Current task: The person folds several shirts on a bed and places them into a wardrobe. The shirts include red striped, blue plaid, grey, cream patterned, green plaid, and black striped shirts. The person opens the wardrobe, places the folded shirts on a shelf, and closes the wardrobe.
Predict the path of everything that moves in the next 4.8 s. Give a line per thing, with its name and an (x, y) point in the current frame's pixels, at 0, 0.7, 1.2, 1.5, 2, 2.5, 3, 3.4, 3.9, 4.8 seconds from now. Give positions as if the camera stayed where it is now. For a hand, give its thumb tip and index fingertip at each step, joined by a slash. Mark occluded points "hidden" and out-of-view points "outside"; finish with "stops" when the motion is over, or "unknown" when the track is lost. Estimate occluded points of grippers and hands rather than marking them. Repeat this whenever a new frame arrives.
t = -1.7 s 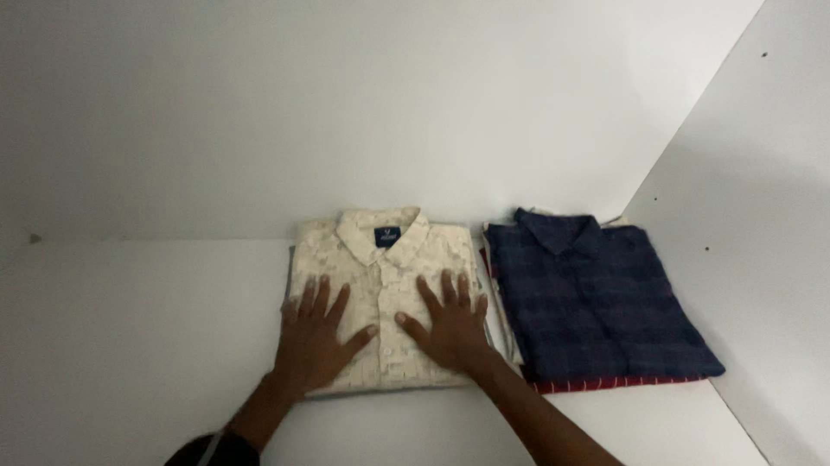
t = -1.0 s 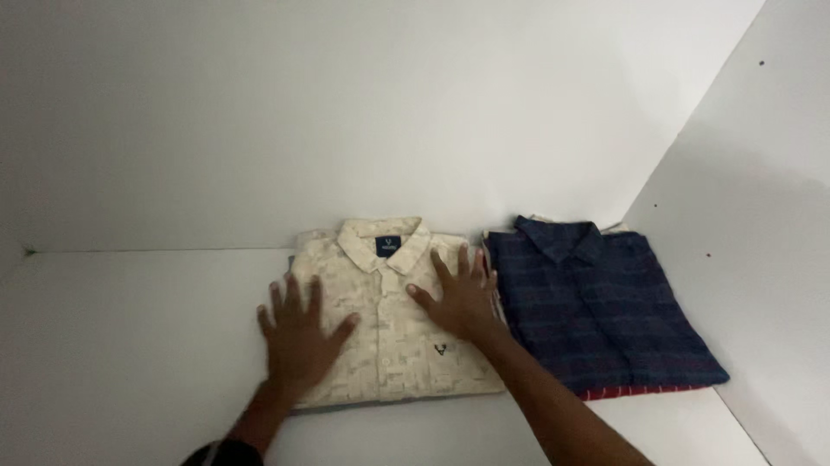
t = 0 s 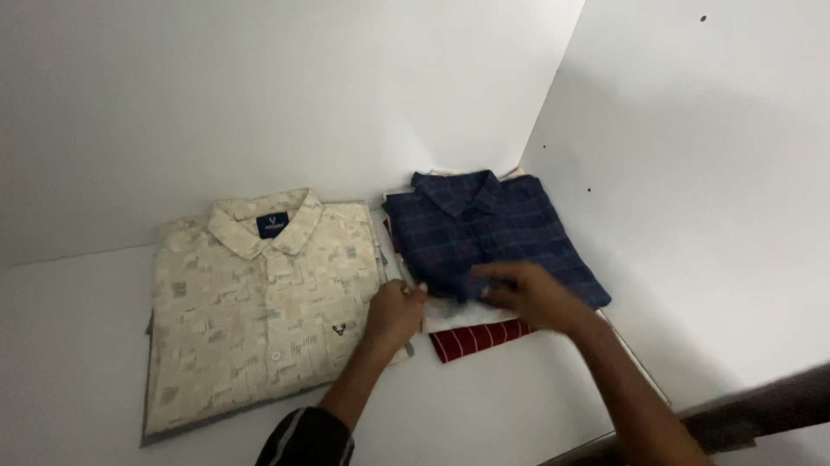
navy blue plaid shirt: (490, 246) (487, 240) (488, 238) (490, 228) (487, 234) (496, 223) (486, 246) (490, 226) (460, 229) (468, 235)
white pastel-print shirt: (454, 315) (455, 299) (455, 303) (515, 287) (531, 289) (552, 292) stops
left hand: (427, 283)/(416, 298) (413, 264)/(430, 285) (439, 262)/(429, 273) (458, 240)/(452, 240) (471, 306)/(438, 241) (469, 270)/(478, 252) (429, 254)/(389, 245) (405, 196)/(396, 213) (395, 204)/(376, 176) (424, 246)/(397, 234)
right hand: (485, 300)/(471, 276) (470, 280)/(463, 259) (451, 305)/(447, 262) (519, 297)/(502, 300) (563, 254)/(555, 272) (550, 221)/(511, 221) (537, 205)/(497, 207) (530, 198)/(489, 201) (523, 197)/(495, 206) (543, 235)/(545, 197)

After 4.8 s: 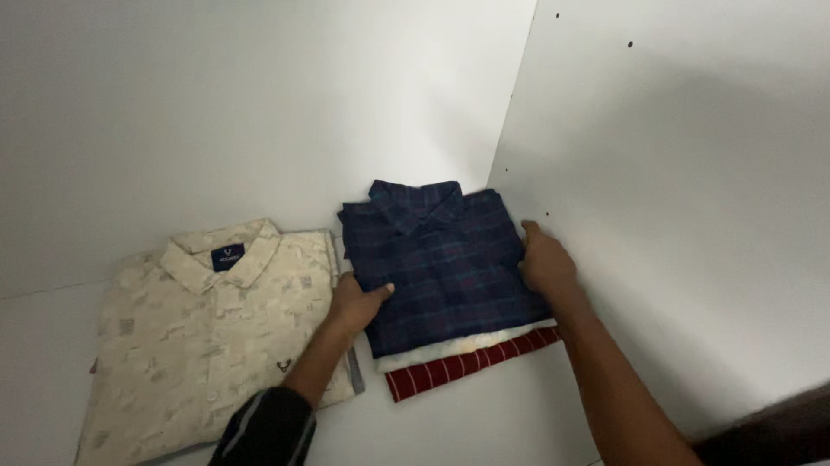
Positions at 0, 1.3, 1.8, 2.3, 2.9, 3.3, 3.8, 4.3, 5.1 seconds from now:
navy blue plaid shirt: (441, 269) (442, 256) (442, 238) (439, 261) (470, 240) (449, 300) (433, 275) (440, 259) (432, 259)
white pastel-print shirt: (460, 346) (467, 340) (474, 287) (464, 315) (491, 297) (480, 361) (459, 344) (461, 338) (456, 334)
left hand: (394, 284)/(370, 272) (398, 305)/(393, 317) (411, 271)/(415, 274) (378, 246)/(373, 253) (383, 220)/(379, 224) (382, 273)/(368, 269) (372, 258)/(352, 250) (375, 234)/(355, 217) (389, 274)/(374, 262)
right hand: (526, 262)/(526, 222) (526, 261)/(522, 268) (509, 245)/(466, 240) (521, 224)/(480, 218) (523, 221)/(486, 221) (522, 214)/(485, 220) (541, 234)/(518, 252) (507, 242)/(510, 216) (510, 257)/(508, 222)

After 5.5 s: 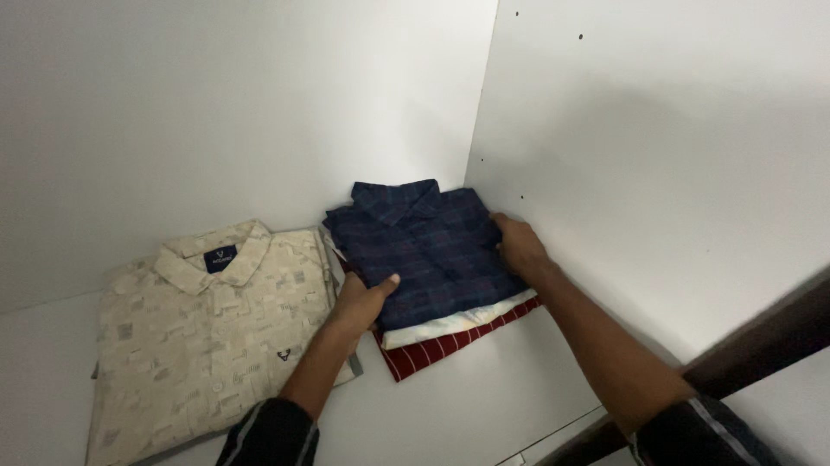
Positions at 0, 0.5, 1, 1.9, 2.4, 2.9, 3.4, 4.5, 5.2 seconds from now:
left hand: (396, 278)/(369, 273) (411, 341)/(410, 299) (413, 339)/(418, 315) (405, 345)/(409, 302) (430, 272)/(395, 229) (439, 272)/(394, 229) (396, 260)/(365, 230) (208, 330)/(143, 297) (122, 269)/(121, 273)
right hand: (498, 245)/(492, 215) (482, 318)/(466, 277) (516, 296)/(497, 277) (520, 317)/(508, 285) (476, 238)/(476, 214) (430, 243)/(448, 213) (419, 254)/(446, 220) (225, 297)/(253, 251) (158, 346)/(175, 291)

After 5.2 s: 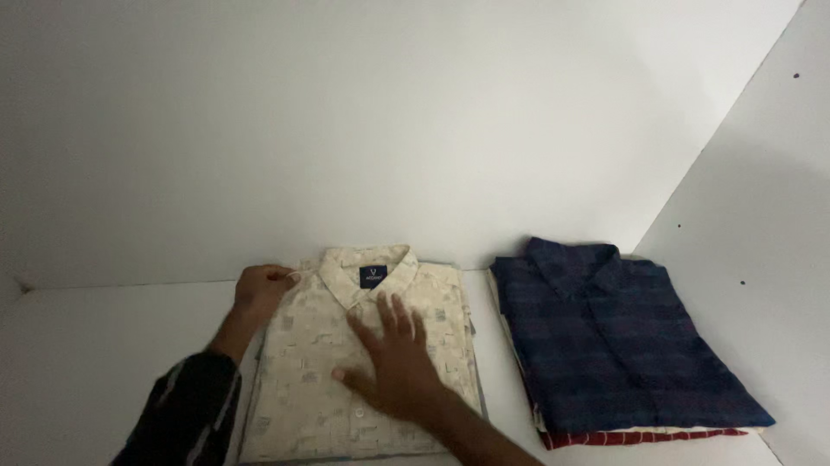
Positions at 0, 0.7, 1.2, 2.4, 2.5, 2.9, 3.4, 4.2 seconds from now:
left hand: (298, 271)/(293, 273) (352, 327)/(321, 280) (370, 394)/(329, 330) outside outside unknown
right hand: (336, 374)/(353, 314) (388, 327)/(417, 271) (376, 397)/(402, 331) outside outside unknown

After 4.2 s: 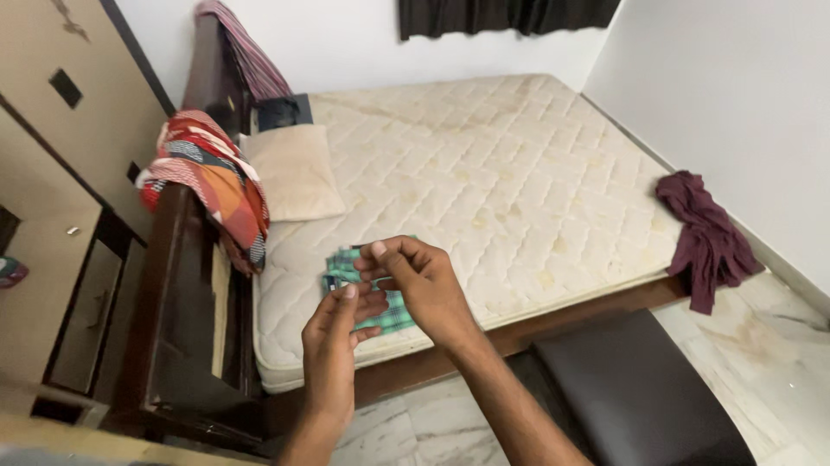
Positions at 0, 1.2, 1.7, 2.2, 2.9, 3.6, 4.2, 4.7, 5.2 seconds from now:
green plaid shirt: (370, 293) (370, 293) (370, 293) (373, 283) (366, 274) (373, 263) (385, 285) (388, 214) (363, 166)
left hand: (349, 289)/(371, 289) (380, 239)/(386, 249) (381, 276)/(383, 291) (391, 304)/(398, 319) (391, 265)/(382, 271) (400, 262)/(385, 255) (423, 294)/(418, 284) (324, 205)/(335, 211) (315, 158)/(295, 148)
right hand: (380, 249)/(363, 258) (406, 219)/(405, 222) (408, 271)/(417, 261) (406, 269)/(414, 271) (392, 261)/(390, 265) (394, 248)/(379, 259) (404, 290)/(395, 298) (397, 194)/(374, 209) (412, 118)/(387, 134)

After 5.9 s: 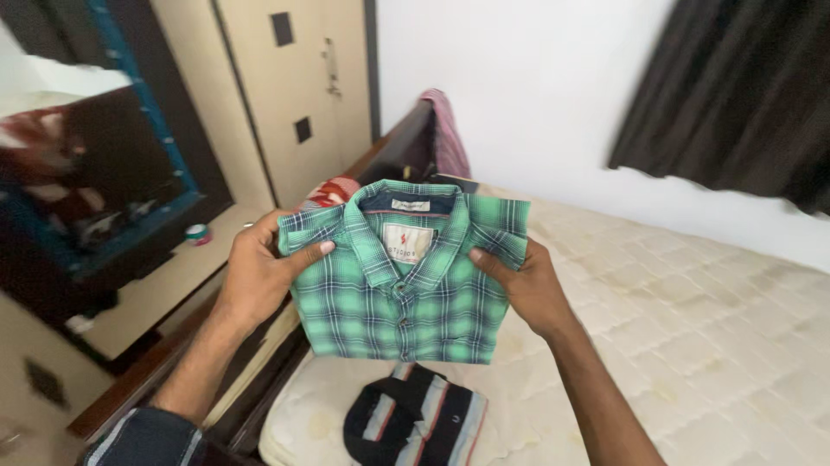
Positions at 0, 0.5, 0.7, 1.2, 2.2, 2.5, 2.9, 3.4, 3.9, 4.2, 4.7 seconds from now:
green plaid shirt: (405, 278) (306, 343) (238, 400) outside outside outside outside outside outside outside outside
left hand: (329, 247)/(321, 226) (188, 323)/(155, 314) (107, 372)/(68, 372) outside outside outside outside outside outside outside outside
right hand: (473, 257)/(471, 247) (381, 272)/(375, 250) (313, 303)/(303, 279) (41, 420)/(32, 391) outside outside outside outside outside outside outside

